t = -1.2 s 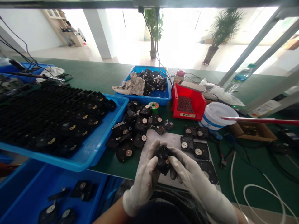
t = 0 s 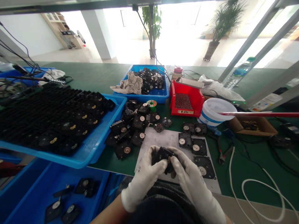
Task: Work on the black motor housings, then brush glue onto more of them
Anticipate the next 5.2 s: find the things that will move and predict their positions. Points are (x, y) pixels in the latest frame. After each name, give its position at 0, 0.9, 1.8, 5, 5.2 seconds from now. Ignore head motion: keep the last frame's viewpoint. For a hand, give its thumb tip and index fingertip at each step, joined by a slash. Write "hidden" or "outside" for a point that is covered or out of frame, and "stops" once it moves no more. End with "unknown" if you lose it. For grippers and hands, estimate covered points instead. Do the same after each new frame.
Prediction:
black motor housing: (163, 160) (164, 159) (165, 158) (186, 149) (186, 157)
left hand: (168, 160)/(164, 154) (167, 159)/(165, 152) (175, 170)/(163, 142) (185, 155)/(185, 136) (186, 161)/(186, 141)
right hand: (172, 157)/(167, 148) (172, 156)/(166, 149) (180, 154)/(173, 145) (232, 157)/(227, 155) (204, 153)/(198, 153)

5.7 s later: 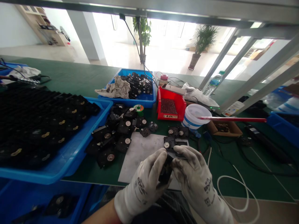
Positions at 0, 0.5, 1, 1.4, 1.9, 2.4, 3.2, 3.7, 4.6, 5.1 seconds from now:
black motor housing: (165, 169) (166, 171) (166, 173) (168, 176) (166, 169) (166, 170) (163, 165) (166, 168) stops
left hand: (166, 172)/(165, 152) (167, 174)/(165, 154) (166, 175)/(166, 157) (169, 178)/(166, 157) (169, 175)/(164, 152) (166, 171)/(165, 151) (167, 171)/(159, 149) (166, 171)/(164, 153) stops
right hand: (178, 161)/(170, 159) (178, 162)/(170, 158) (178, 164)/(172, 159) (173, 167)/(170, 157) (181, 163)/(176, 161) (177, 161)/(175, 169) (176, 163)/(170, 162) (176, 162)/(172, 165) (175, 161)/(170, 161) (174, 163)/(172, 166)

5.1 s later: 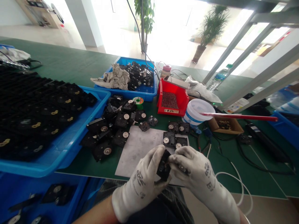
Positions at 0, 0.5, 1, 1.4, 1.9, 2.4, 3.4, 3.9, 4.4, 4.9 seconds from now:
black motor housing: (164, 165) (165, 165) (164, 166) (165, 166) (163, 163) (165, 162) (170, 140) (164, 130) stops
long red glue brush: (239, 116) (239, 116) (239, 116) (239, 116) (239, 116) (239, 116) (237, 115) (237, 118) (238, 122) (238, 128)
left hand: (165, 170)/(164, 149) (163, 170)/(165, 149) (164, 170)/(165, 149) (166, 170)/(165, 148) (171, 176)/(166, 156) (173, 181)/(166, 155) (175, 154)/(166, 120) (168, 139)/(161, 115) (167, 140)/(160, 116) (168, 138)/(166, 119)
right hand: (174, 160)/(172, 163) (175, 159)/(171, 162) (174, 158)/(172, 155) (166, 160)/(166, 148) (171, 151)/(168, 144) (173, 151)/(169, 144) (226, 110)/(227, 113) unknown

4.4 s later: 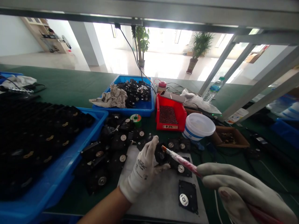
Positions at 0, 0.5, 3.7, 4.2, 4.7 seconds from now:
black motor housing: (161, 155) (162, 156) (149, 168) stops
long red glue brush: (239, 145) (240, 156) (237, 138) stops
small black cover plate: (141, 145) (141, 145) (141, 145) (144, 145) (158, 146)
left hand: (167, 163)/(156, 138) (167, 162)/(162, 142) (122, 93)/(117, 87) (140, 150)/(143, 150) (158, 152)/(154, 153)

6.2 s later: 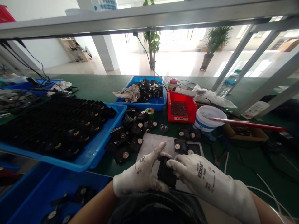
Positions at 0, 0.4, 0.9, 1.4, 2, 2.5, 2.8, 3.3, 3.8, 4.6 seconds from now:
black motor housing: (167, 172) (169, 180) (170, 180) (171, 181) (165, 182) (164, 181) (168, 185) (160, 168) (163, 168) (163, 178)
blue rectangular battery: hidden hidden (223, 140) (223, 140) (223, 140) (223, 140) (223, 140) (230, 140) (218, 150) (187, 178)
left hand: (167, 195)/(163, 140) (169, 207)/(168, 144) (171, 207)/(171, 147) (169, 207)/(167, 152) (157, 185)/(169, 167) (158, 181)/(165, 165) (167, 180)/(168, 167) (171, 166)/(162, 156) (169, 166)/(167, 156) (167, 181)/(169, 164)
right hand: (184, 170)/(170, 168) (189, 181)/(172, 176) (185, 184)/(170, 180) (175, 175)/(167, 170) (169, 184)/(164, 173) (168, 182)/(164, 172) (181, 181)/(175, 174) (223, 139)/(228, 141) unknown

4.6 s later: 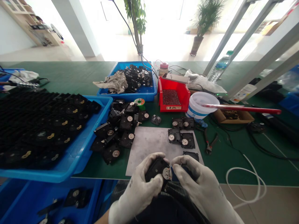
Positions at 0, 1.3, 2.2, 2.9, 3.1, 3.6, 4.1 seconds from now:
black motor housing: (159, 172) (161, 173) (164, 162) (160, 168) (158, 176) (164, 168) (166, 172)
blue rectangular battery: (183, 171) (191, 159) (183, 162) (180, 160) (168, 171) (191, 172) (188, 172)
left hand: (162, 178)/(164, 158) (160, 174)/(166, 155) (166, 161)/(168, 149) (158, 178)/(163, 150) (159, 191)/(173, 158) (166, 168)/(164, 160) (171, 172)/(165, 155)
right hand: (173, 164)/(171, 169) (179, 161)/(179, 152) (168, 160)/(171, 152) (166, 164)/(163, 157) (165, 177)/(156, 162) (188, 164)/(184, 166) (179, 165)/(179, 171)

